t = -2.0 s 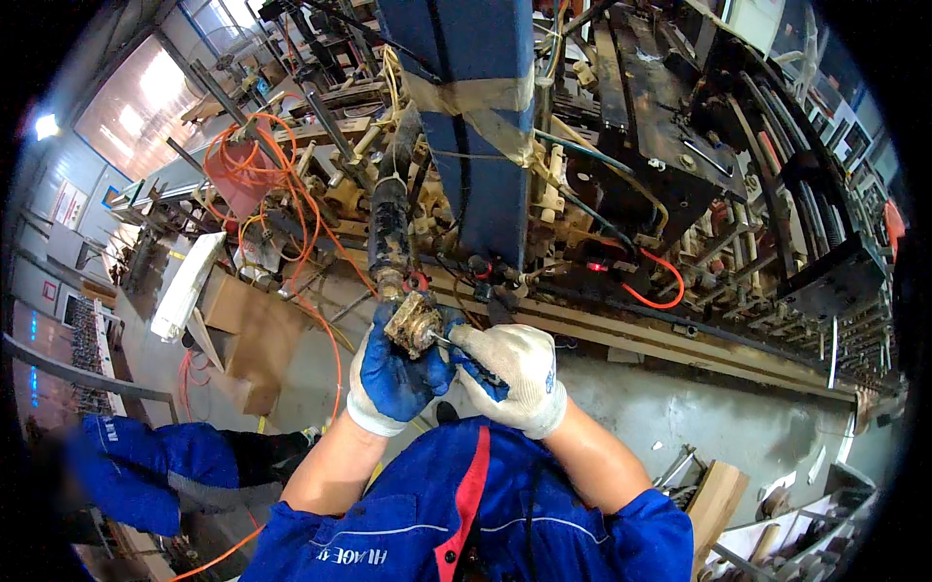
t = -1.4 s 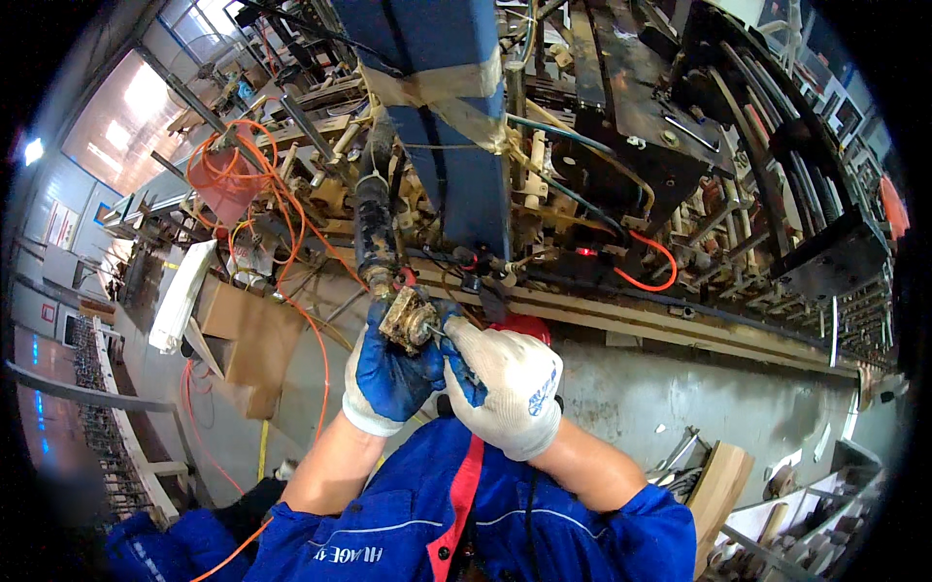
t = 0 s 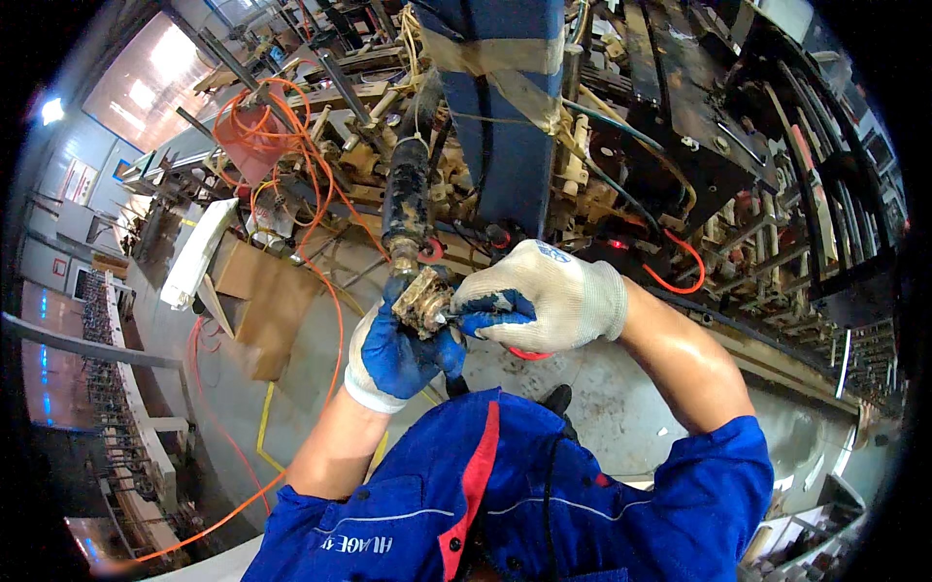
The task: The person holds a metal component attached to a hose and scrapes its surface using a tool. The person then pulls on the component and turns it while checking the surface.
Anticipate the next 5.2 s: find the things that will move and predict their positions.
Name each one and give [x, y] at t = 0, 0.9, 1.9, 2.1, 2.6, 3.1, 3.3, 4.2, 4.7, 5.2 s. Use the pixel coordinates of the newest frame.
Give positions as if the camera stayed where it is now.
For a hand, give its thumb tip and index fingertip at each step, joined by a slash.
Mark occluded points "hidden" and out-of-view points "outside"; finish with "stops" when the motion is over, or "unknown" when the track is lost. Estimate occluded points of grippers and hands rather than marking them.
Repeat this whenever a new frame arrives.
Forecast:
brass nozzle block on black hose: [424, 301] [418, 305] [414, 286] [416, 287] [407, 284] [401, 270] [388, 268] [378, 255] [367, 239] [400, 254]
thin metal scraping tool: [453, 317] [455, 322] [449, 333] [450, 335] [453, 339] [456, 343] [445, 342] [426, 341] [434, 263] [432, 270]
left hand: [390, 282]/[440, 274] [378, 287]/[423, 272] [428, 322]/[431, 277] [437, 317]/[437, 268] [434, 331]/[422, 263] [435, 333]/[422, 253] [421, 329]/[414, 256] [397, 316]/[397, 256] [352, 275]/[381, 239] [387, 291]/[402, 251]
right hand: [483, 334]/[474, 322] [493, 342]/[462, 318] [472, 354]/[463, 331] [482, 363]/[469, 321] [489, 381]/[475, 337] [471, 375]/[470, 344] [469, 376]/[466, 347] [453, 373]/[457, 348] [480, 316]/[470, 273] [460, 319]/[470, 289]

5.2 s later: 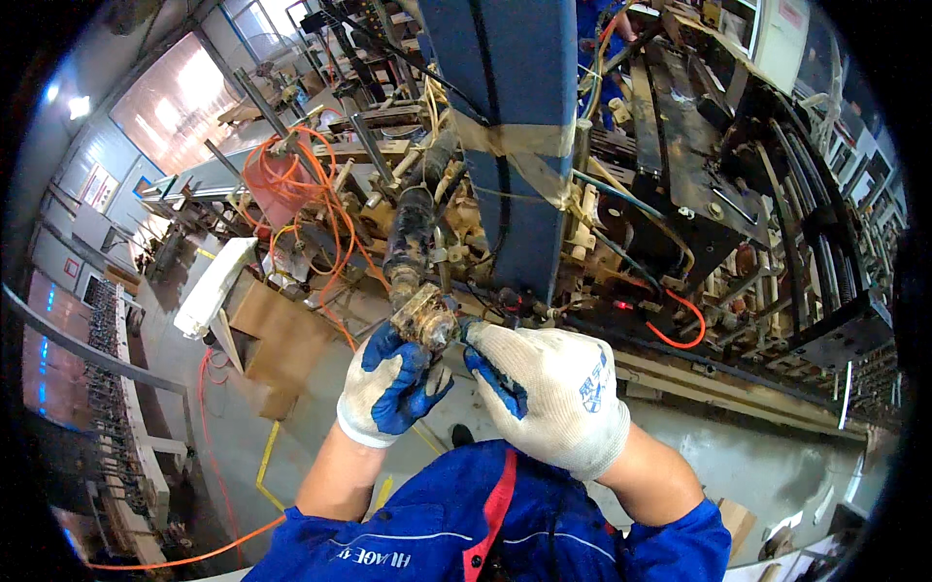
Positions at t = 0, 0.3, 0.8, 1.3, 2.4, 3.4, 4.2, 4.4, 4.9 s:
brass nozzle block on black hose: [425, 317] [435, 327] [423, 329] [417, 324] [411, 334] [432, 325] [453, 331] [478, 330] [523, 329]
thin metal scraping tool: [457, 336] [461, 345] [445, 345] [433, 341] [439, 358] [457, 358] hidden hidden hidden
left hand: [414, 350]/[426, 313] [428, 371]/[430, 335] [412, 345]/[426, 311] [399, 344]/[418, 309] [425, 366]/[421, 331] [419, 363]/[434, 318] [447, 358]/[462, 336] [462, 354]/[480, 336] [518, 350]/[532, 316]
right hand: [480, 379]/[489, 354] [479, 376]/[490, 364] [462, 369]/[469, 356] [453, 361]/[441, 342] [464, 395]/[438, 366] [477, 388]/[469, 361] [473, 377]/[484, 362] [491, 381]/[505, 366] [538, 378]/[566, 344]

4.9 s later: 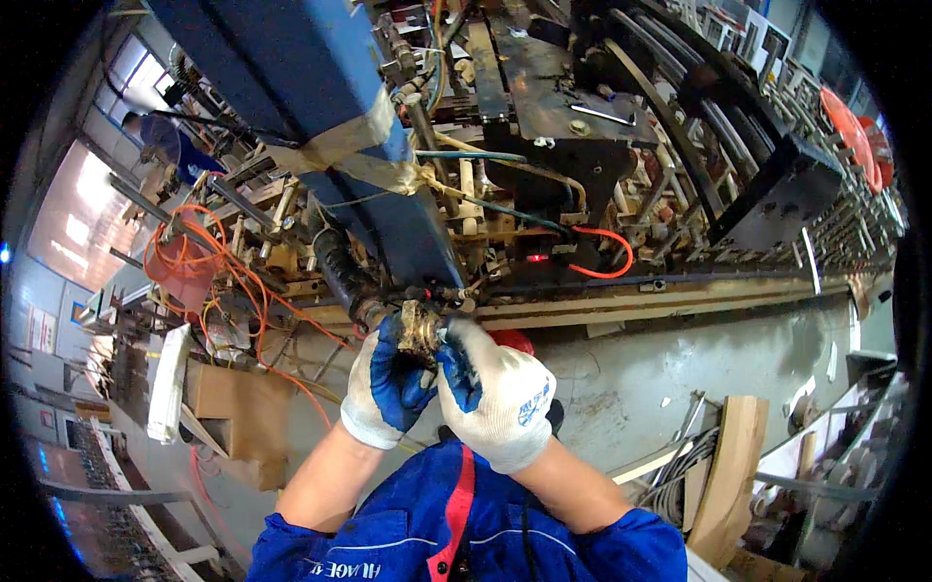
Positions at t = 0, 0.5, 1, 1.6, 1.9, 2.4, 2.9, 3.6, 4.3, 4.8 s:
brass nozzle block on black hose: [419, 327] [421, 337] [426, 347] [408, 352] [350, 354] [255, 335] [237, 341] [221, 318] [239, 310] [250, 319]
left hand: [421, 350]/[425, 310] [419, 344]/[437, 324] [395, 333]/[428, 328] [357, 334]/[408, 327] [299, 346]/[358, 320] [215, 364]/[266, 318] [202, 358]/[249, 318] [182, 334]/[229, 293] [199, 322]/[238, 278] [212, 321]/[246, 289]
right hand: [447, 373]/[460, 329] [445, 367]/[457, 331] [463, 377]/[459, 346] [480, 364]/[472, 337] [461, 396]/[453, 363] [358, 435]/[350, 398] [357, 449]/[341, 410] [330, 361]/[287, 304] [283, 353]/[242, 302] [275, 360]/[234, 325]

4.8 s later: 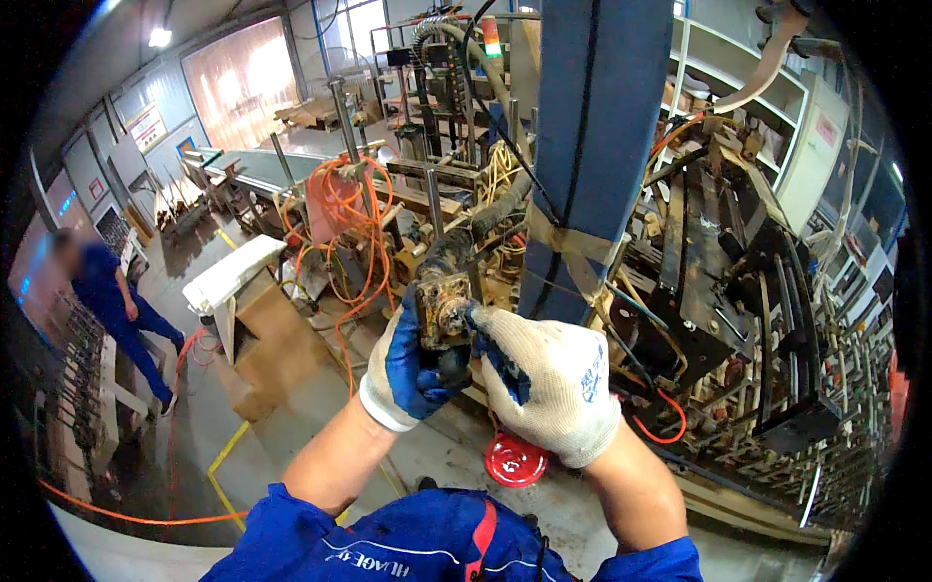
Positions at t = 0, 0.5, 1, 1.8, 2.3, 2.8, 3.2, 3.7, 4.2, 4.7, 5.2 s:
brass nozzle block on black hose: [444, 310] [444, 314] [450, 306] [448, 313] [440, 319] [423, 330] [409, 322] [404, 318] [407, 315] [434, 336] [456, 355]
thin metal scraping tool: hidden hidden hidden [476, 321] [463, 304] [451, 289] [433, 329] [435, 327] [448, 325] [469, 351] [478, 371]
left hand: [409, 287]/[458, 288] [412, 291]/[458, 294] [409, 289]/[461, 287] [403, 293]/[462, 296] [413, 300]/[460, 289] [387, 310]/[437, 302] [380, 302]/[424, 297] [371, 300]/[427, 294] [379, 300]/[435, 297] [399, 312]/[449, 315] [418, 327]/[466, 324]
right hand: [488, 360]/[482, 319] [497, 366]/[485, 329] [500, 365]/[487, 316] [495, 356]/[491, 312] [483, 351]/[480, 326] [465, 343]/[458, 331] [465, 346]/[447, 333] [467, 348]/[442, 326] [481, 360]/[461, 329] [491, 382]/[484, 351] [500, 399]/[495, 376]

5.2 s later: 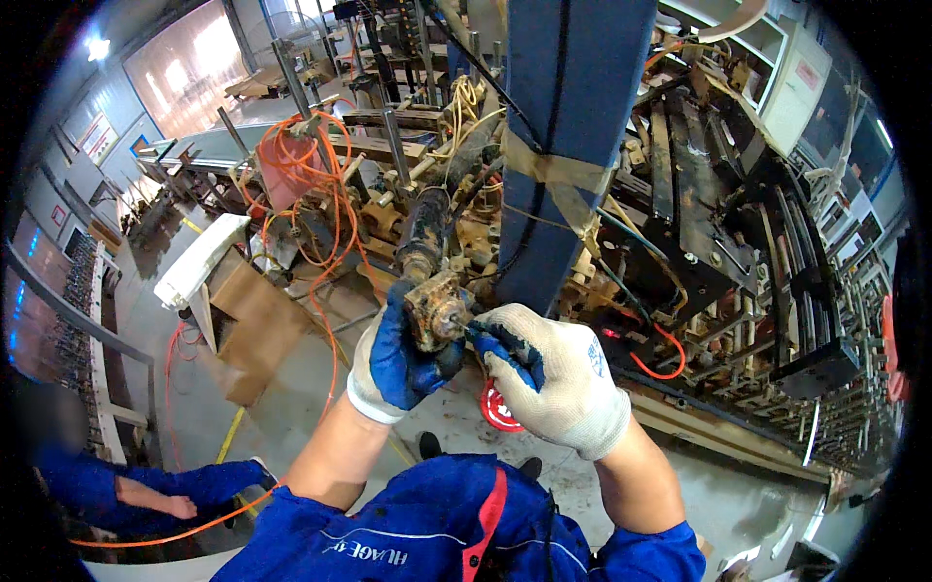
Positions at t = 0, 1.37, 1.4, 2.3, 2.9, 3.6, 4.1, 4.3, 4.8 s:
brass nozzle block on black hose: [438, 310] [474, 359] [476, 360] [481, 363] [475, 367] [464, 363] [476, 365] [484, 365] [488, 373]
thin metal scraping tool: [466, 329] [518, 440] [517, 443] [518, 403] [501, 400] [490, 389] [496, 388] stops
left hand: [392, 285]/[445, 274] [454, 328]/[498, 346] [457, 329]/[499, 348] [462, 332]/[497, 344] [464, 345]/[498, 355] [458, 334]/[484, 347] [468, 343]/[500, 351] [477, 347]/[505, 354] [494, 377]/[508, 368]
right hand: [496, 359]/[486, 332] [533, 468]/[537, 440] [535, 474]/[539, 444] [557, 452]/[553, 419] [527, 443]/[523, 409] [522, 430]/[513, 397] [510, 420]/[512, 391] [513, 419]/[516, 398] [505, 406]/[509, 389]

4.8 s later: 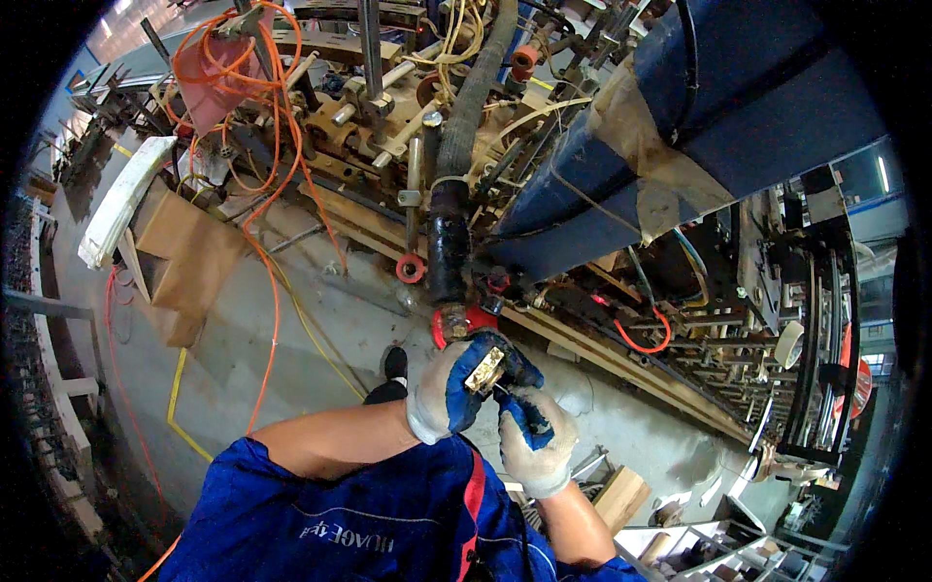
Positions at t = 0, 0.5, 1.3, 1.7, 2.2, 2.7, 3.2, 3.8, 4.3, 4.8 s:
brass nozzle block on black hose: [485, 371] [495, 375] [539, 391] [528, 368] [546, 380] [546, 388] [568, 390] [517, 416] [495, 431] [570, 440]
thin metal scraping tool: [504, 390] [511, 400] [542, 437] [557, 454] hidden hidden hidden hidden hidden hidden
left hand: [493, 378]/[508, 365] [480, 336]/[525, 361] [533, 351]/[568, 370] [518, 343]/[558, 341] [514, 373]/[546, 368] [455, 231]/[504, 240] [458, 207]/[498, 209] [423, 127]/[474, 159] [422, 107]/[479, 153] [479, 191]/[530, 252]
right hand: [507, 415]/[512, 395] [509, 428]/[525, 403] [571, 464]/[603, 447] [565, 477]/[588, 457] [506, 424]/[570, 379] [531, 399]/[559, 388] [557, 403]/[588, 379] [457, 423]/[560, 402] [442, 433]/[549, 420] [532, 454]/[590, 430]

